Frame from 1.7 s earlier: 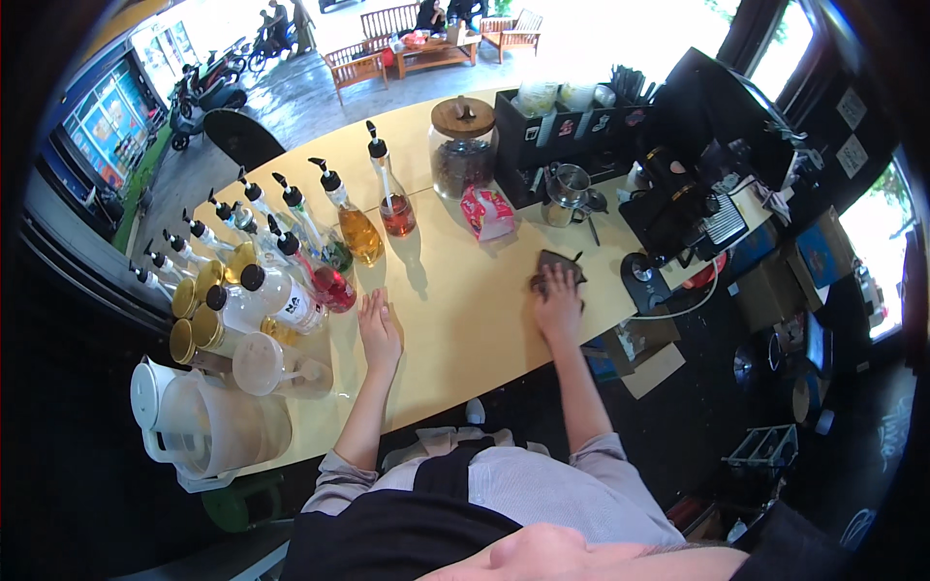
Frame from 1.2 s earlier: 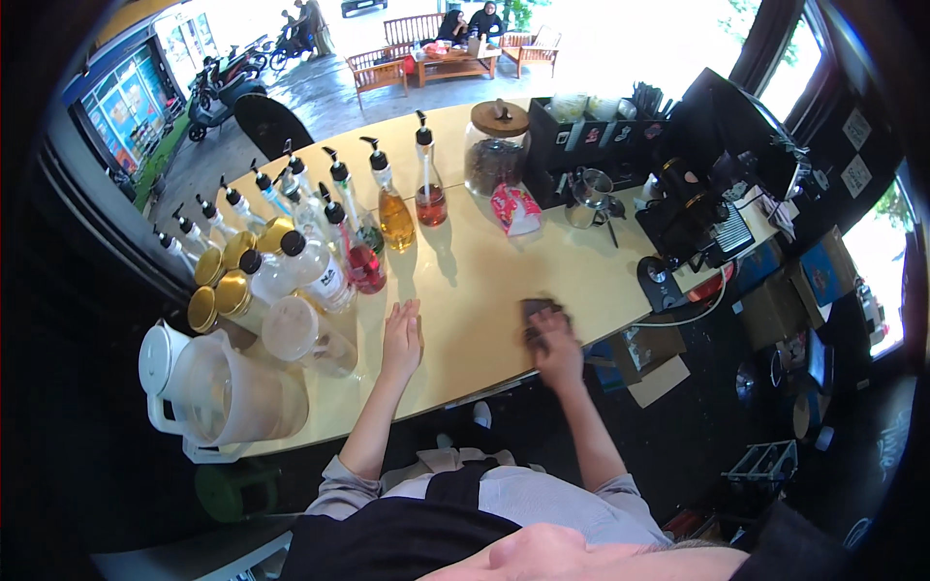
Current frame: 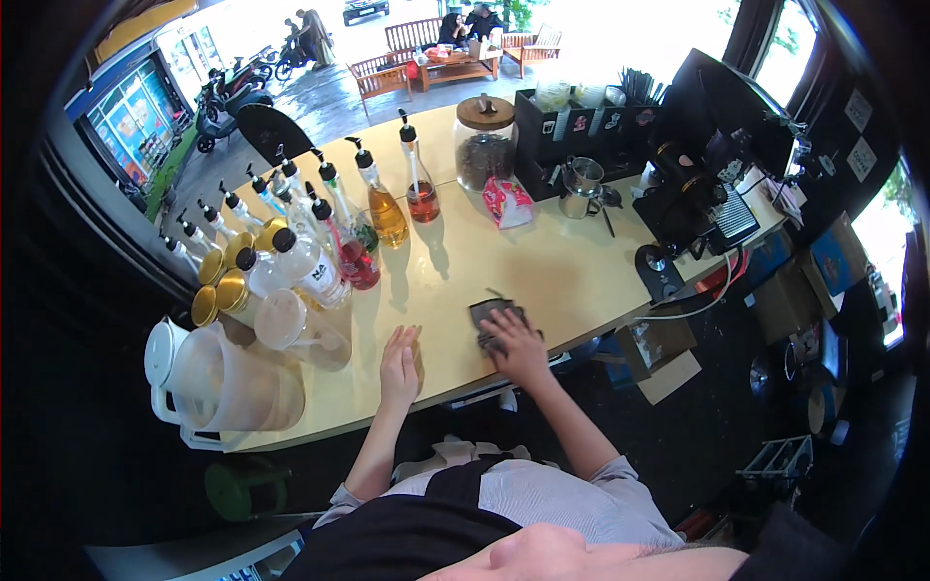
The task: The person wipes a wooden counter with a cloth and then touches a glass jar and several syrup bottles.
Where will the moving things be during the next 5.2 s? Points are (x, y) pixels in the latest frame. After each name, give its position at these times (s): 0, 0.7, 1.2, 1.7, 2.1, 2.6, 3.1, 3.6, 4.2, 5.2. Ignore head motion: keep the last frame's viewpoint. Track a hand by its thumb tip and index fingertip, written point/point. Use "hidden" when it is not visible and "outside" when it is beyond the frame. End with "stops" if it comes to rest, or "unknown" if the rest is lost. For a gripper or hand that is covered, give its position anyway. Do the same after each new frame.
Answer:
dark brown cloth: (497, 322) (524, 296) (535, 287) (533, 286) (541, 260) (530, 221) (523, 295) (520, 281) (521, 281) (491, 283)
left hand: (408, 343)/(415, 326) (488, 280)/(500, 285) (485, 277)/(475, 277) (491, 301)/(485, 295) (468, 233)/(466, 234) (455, 232)/(459, 244) (476, 316)/(467, 334) (460, 255)/(456, 253) (510, 315)/(494, 280) (465, 279)/(460, 264)
right hand: (491, 346)/(484, 319) (552, 256)/(530, 266) (575, 260)/(585, 246) (575, 286)/(572, 278) (578, 217)/(581, 217) (593, 229)/(595, 231) (591, 309)/(586, 305) (555, 251)/(560, 231) (571, 300)/(562, 272) (487, 274)/(488, 252)

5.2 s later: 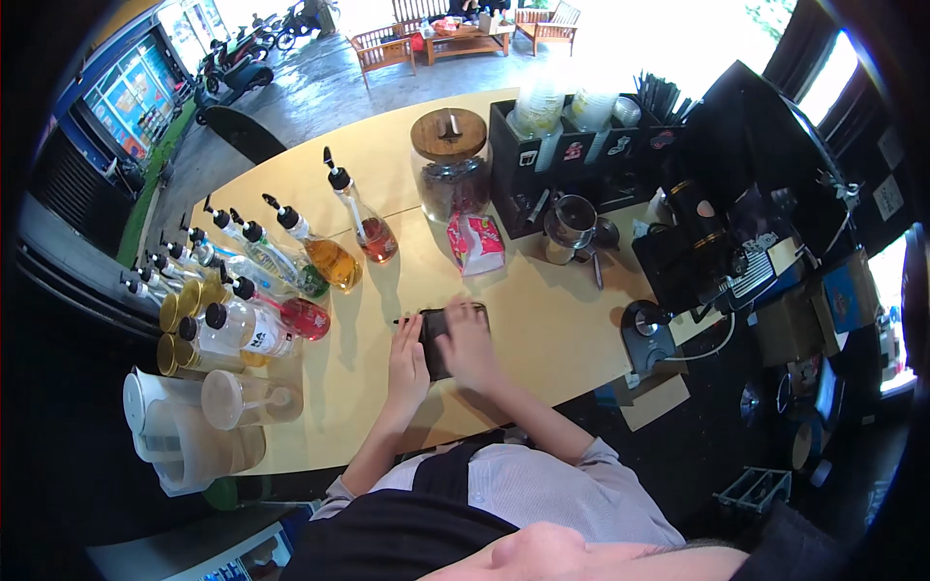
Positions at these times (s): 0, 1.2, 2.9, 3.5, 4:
dark brown cloth: (450, 340) (522, 361) (485, 276) (524, 295) (481, 271)
pink tissue pack: (475, 243) (556, 279) (598, 300) stops
glass jar with wooden lid: (452, 166) (452, 166) (448, 173) (439, 224) (417, 291)
left hand: (419, 338)/(418, 314) (542, 293)/(535, 298) (450, 119)/(420, 116) (430, 182)/(417, 166) (406, 273)/(404, 241)
right hand: (448, 328)/(451, 301) (500, 396)/(509, 342) (466, 301)/(466, 263) (510, 317)/(513, 283) (465, 293)/(466, 256)

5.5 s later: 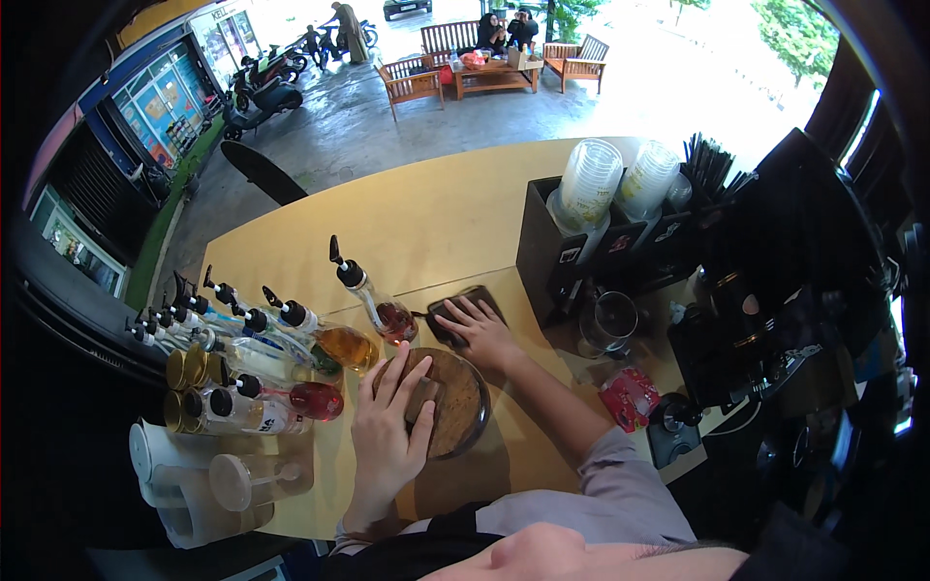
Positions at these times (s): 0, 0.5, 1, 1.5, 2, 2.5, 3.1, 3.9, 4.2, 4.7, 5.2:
dark brown cloth: (465, 317) (444, 287) (492, 301) (535, 373) (534, 374) (532, 378) (508, 356) (487, 414) (475, 372) (486, 393) (452, 407)
glass jar with wooden lid: (443, 402) (443, 400) (435, 396) (463, 325) (475, 261) (484, 239) stops
pump bottle with a little amber-red syrup: (379, 306) (379, 306) (379, 306) (379, 306) (379, 306) (379, 306) (379, 306) (385, 308) (401, 352) (382, 417) (377, 431)
left hand: (426, 400)/(426, 358) (428, 397)/(426, 354) (422, 385)/(420, 349) (450, 294)/(436, 264) (466, 208)/(448, 195) (478, 184)/(458, 173) (423, 339)/(404, 305) (401, 291)/(378, 294) (418, 334)/(397, 331) (401, 398)/(382, 386) (398, 409)/(380, 402)
right hand: (456, 347)/(438, 312) (436, 305)/(427, 278) (479, 326)/(476, 285) (525, 401)/(518, 366) (525, 402)/(519, 369) (521, 407)/(513, 371) (491, 379)/(480, 342) (479, 441)/(486, 397) (471, 397)/(462, 372) (455, 423)/(474, 375) (452, 433)/(434, 408)

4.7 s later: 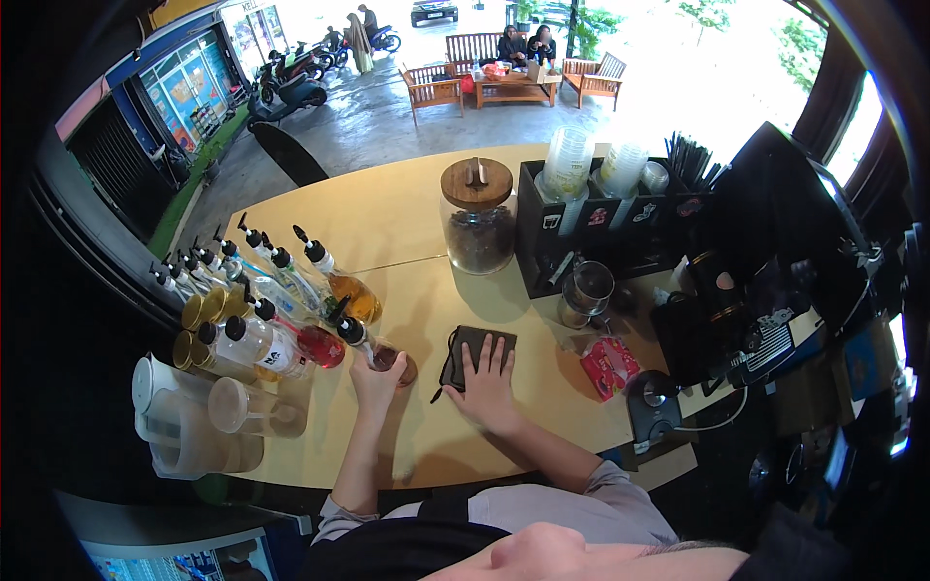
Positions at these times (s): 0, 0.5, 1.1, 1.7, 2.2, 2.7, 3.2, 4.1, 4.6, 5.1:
dark brown cloth: (478, 357) (446, 368) (454, 339) (475, 309) (478, 319) (437, 324) (431, 258) (429, 242) (430, 262) (437, 295)
pump bottle with a little amber-red syrup: (379, 356) (373, 368) (365, 380) (362, 376) (363, 363) (368, 358) (373, 360) (372, 356) (369, 358) (363, 355)
left hand: (400, 350)/(383, 339) (395, 360)/(379, 352) (397, 370)/(378, 362) (398, 374)/(381, 365) (404, 368)/(387, 357) (407, 371)/(393, 351) (410, 370)/(394, 351) (408, 373)/(395, 355) (403, 371)/(392, 353) (397, 364)/(385, 347)
right hand: (446, 384)/(468, 339) (443, 394)/(429, 367) (436, 358)/(435, 328) (458, 329)/(459, 297) (471, 339)/(470, 306) (436, 348)/(428, 316) (425, 276)/(424, 249) (413, 256)/(419, 231) (422, 282)/(419, 253) (432, 317)/(427, 291)

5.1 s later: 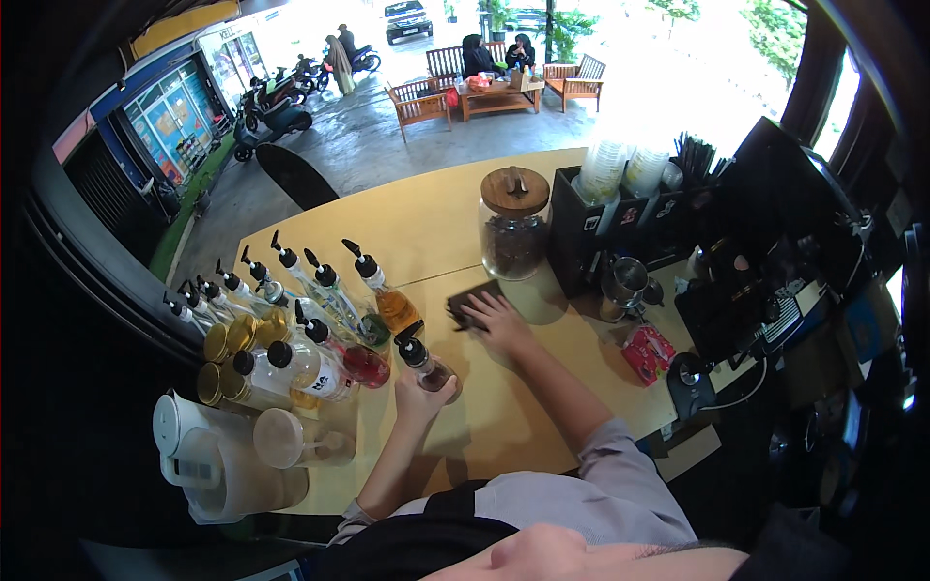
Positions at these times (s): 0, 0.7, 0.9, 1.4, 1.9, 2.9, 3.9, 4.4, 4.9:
dark brown cloth: (475, 305) (474, 316) (461, 277) (477, 344) (458, 272) (458, 274) (506, 350) stops
pump bottle with a little amber-red syrup: (427, 369) (433, 369) (433, 369) (432, 369) (433, 366) (434, 367) (457, 289) (458, 248) (468, 238)
left hand: (450, 376)/(435, 361) (459, 377)/(445, 363) (457, 377)/(443, 363) (458, 379)/(443, 362) (457, 376)/(442, 361) (454, 375)/(441, 360) (473, 292)/(451, 287) (468, 244)/(446, 249) (476, 238)/(452, 242)
right hand: (473, 327)/(464, 302) (468, 339)/(459, 312) (452, 299)/(444, 269) (482, 373)/(463, 347) (450, 293)/(444, 264) (450, 297)/(443, 268) (509, 379)/(494, 349) stops

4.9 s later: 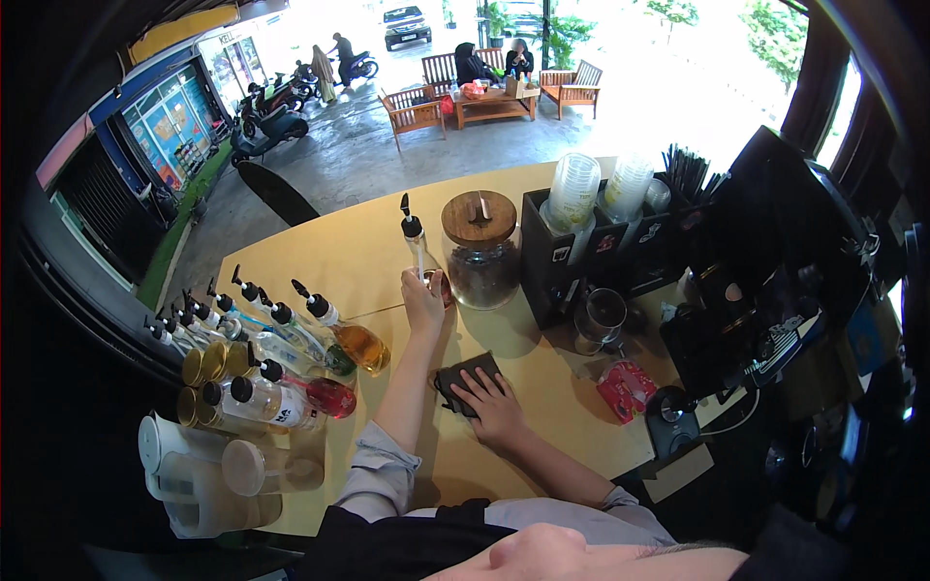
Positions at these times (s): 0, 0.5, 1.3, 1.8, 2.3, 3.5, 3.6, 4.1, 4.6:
pump bottle of golden syrup: (355, 340) (355, 340) (356, 330) (399, 326) (476, 311) (507, 307) stops
pump bottle of bright red syrup: (320, 392) (320, 392) (320, 392) (320, 392) (320, 392) (317, 392) (321, 386) (353, 364) (436, 323)
left hand: (440, 265)/(417, 269) (410, 333)/(414, 330) (390, 336)/(350, 337) (427, 340)/(393, 334) (499, 337)/(459, 311) (354, 383)/(318, 399) (358, 378)/(319, 395) (389, 366)/(357, 365) (465, 340)/(427, 323)
right hand: (473, 412)/(456, 382) (474, 412)/(456, 380) (477, 405)/(457, 375) (474, 414)/(453, 382) (476, 429)/(456, 401) stops

